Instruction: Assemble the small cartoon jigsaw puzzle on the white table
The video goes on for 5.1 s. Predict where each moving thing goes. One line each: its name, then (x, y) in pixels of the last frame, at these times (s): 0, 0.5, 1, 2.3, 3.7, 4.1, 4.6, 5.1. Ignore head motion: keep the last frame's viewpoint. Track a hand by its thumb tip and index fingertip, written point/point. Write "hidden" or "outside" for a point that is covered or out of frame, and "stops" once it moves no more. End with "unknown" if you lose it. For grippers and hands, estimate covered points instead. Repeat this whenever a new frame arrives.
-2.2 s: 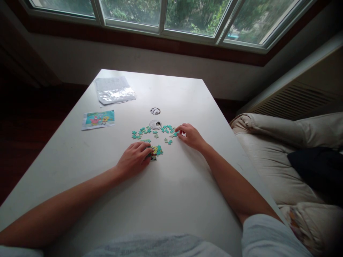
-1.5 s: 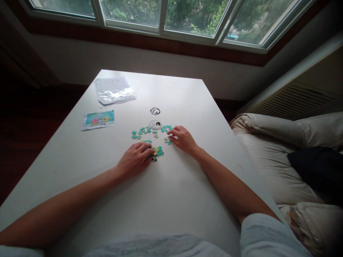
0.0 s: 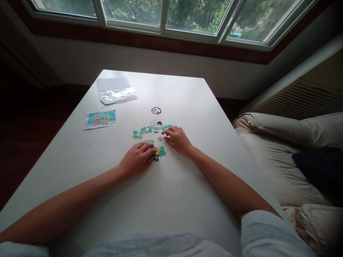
left hand: (152, 157)/(157, 152) (151, 159)/(158, 153) (152, 159)/(158, 156) (133, 132)/(136, 128) (144, 143)/(149, 131) (144, 143)/(150, 135) (143, 142)/(150, 135) (146, 144)/(152, 139)
right hand: (165, 137)/(162, 135) (179, 131)/(175, 131) (176, 135)/(175, 136) (169, 135)/(167, 134) (171, 130)/(165, 124) (186, 119)/(179, 119) (176, 129)/(174, 128) (173, 134)/(171, 131)

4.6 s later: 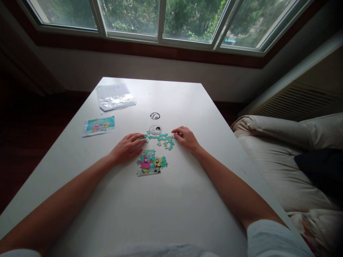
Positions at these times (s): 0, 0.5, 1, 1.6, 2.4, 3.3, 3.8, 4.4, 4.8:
partly assembled cartoon puzzle: (151, 163) (151, 163) (152, 161) (153, 161) (151, 157) (149, 152) stops
left hand: (142, 148)/(148, 141) (145, 150)/(151, 145) (154, 170)/(162, 166) (154, 169)/(161, 165) (151, 165)/(160, 161) (148, 159)/(154, 156) (149, 159)/(153, 157) (149, 160)/(153, 157) (148, 160)/(157, 159)
right hand: (175, 134)/(172, 133) (172, 139)/(169, 137) (173, 141)/(171, 139) (172, 140)/(169, 138) (169, 139)/(167, 133) (159, 153)/(161, 152) (157, 157)/(159, 158) (157, 158)/(160, 158) (171, 138)/(171, 140)

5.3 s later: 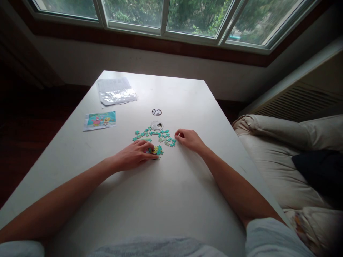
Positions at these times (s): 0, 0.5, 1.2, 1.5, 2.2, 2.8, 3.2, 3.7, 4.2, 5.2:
pale green puzzle piece: (166, 143) (166, 143) (166, 143) (166, 144) (164, 145) (164, 148) (164, 148) (160, 150) stops
right hand: (177, 137)/(176, 138) (173, 141)/(169, 141) (170, 145)/(167, 145) (169, 146)/(167, 144) (168, 147)/(165, 145) (165, 148)/(167, 147) (165, 148)/(160, 145) (162, 151)/(162, 152) (160, 151)/(162, 152) (160, 153)/(163, 152)

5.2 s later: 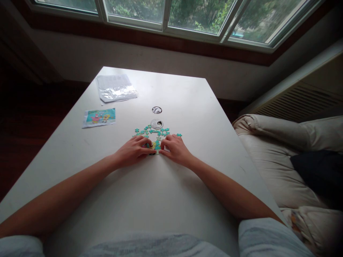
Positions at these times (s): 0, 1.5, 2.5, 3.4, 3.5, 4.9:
pale green puzzle piece: (159, 138) (158, 140) (157, 149) (159, 151) (159, 151) hidden
left hand: (149, 153)/(157, 152) (151, 156)/(158, 156) (150, 155)/(157, 154) (150, 155)/(158, 153) (150, 156)/(159, 154) (143, 139)/(146, 139)
right hand: (159, 151)/(162, 150) (160, 142)/(158, 139) (160, 149)/(159, 151) (172, 133)/(171, 135) (175, 131)/(175, 132) (166, 142)/(165, 141)

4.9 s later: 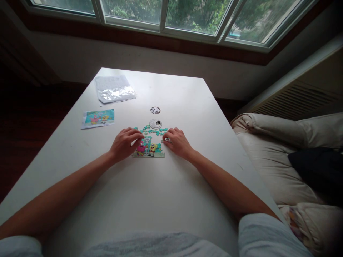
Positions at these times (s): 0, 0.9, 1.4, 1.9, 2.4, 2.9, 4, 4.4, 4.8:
small green puzzle piece: (163, 139) (156, 142) (153, 145) hidden hidden hidden hidden hidden hidden
left hand: (141, 139)/(144, 139) (148, 144)/(149, 144) (151, 149)/(153, 145) (135, 143)/(142, 141) (133, 152)/(138, 151) (135, 154)/(136, 152) (137, 154)/(134, 156) (133, 155)/(129, 157) (136, 156)/(130, 159)
right hand: (164, 141)/(164, 141) (157, 147)/(155, 142) (155, 146)/(156, 144) (157, 149)/(156, 151) (157, 150)/(157, 152) (154, 152)/(155, 153) (155, 152)/(155, 152) (172, 131)/(171, 132) (175, 145)/(172, 143)

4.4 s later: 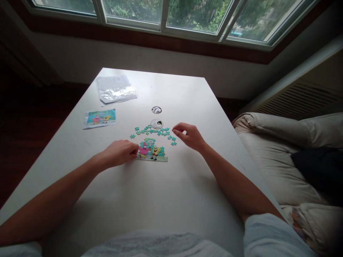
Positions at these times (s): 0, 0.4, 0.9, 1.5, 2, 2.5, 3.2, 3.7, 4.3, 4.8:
teal puzzle piece: (174, 143) (173, 144) (172, 142) (171, 140) (169, 139) (169, 139) (168, 139) (166, 139) (162, 143) (160, 146)
left hand: (135, 154)/(131, 157) (138, 156)/(132, 158) (154, 165)/(152, 165) (159, 174)/(163, 169) (158, 174)/(164, 166) (159, 174)/(164, 166) (157, 168)/(161, 162) (158, 171)/(164, 164) stops
right hand: (174, 131)/(173, 132) (177, 145)/(174, 143) (175, 143)/(174, 143) (174, 141)/(171, 140) (172, 140)/(169, 140) (170, 140)/(167, 139) (169, 141)/(165, 138) (165, 139)/(166, 138) (163, 144)/(160, 142) (163, 145)/(159, 145)

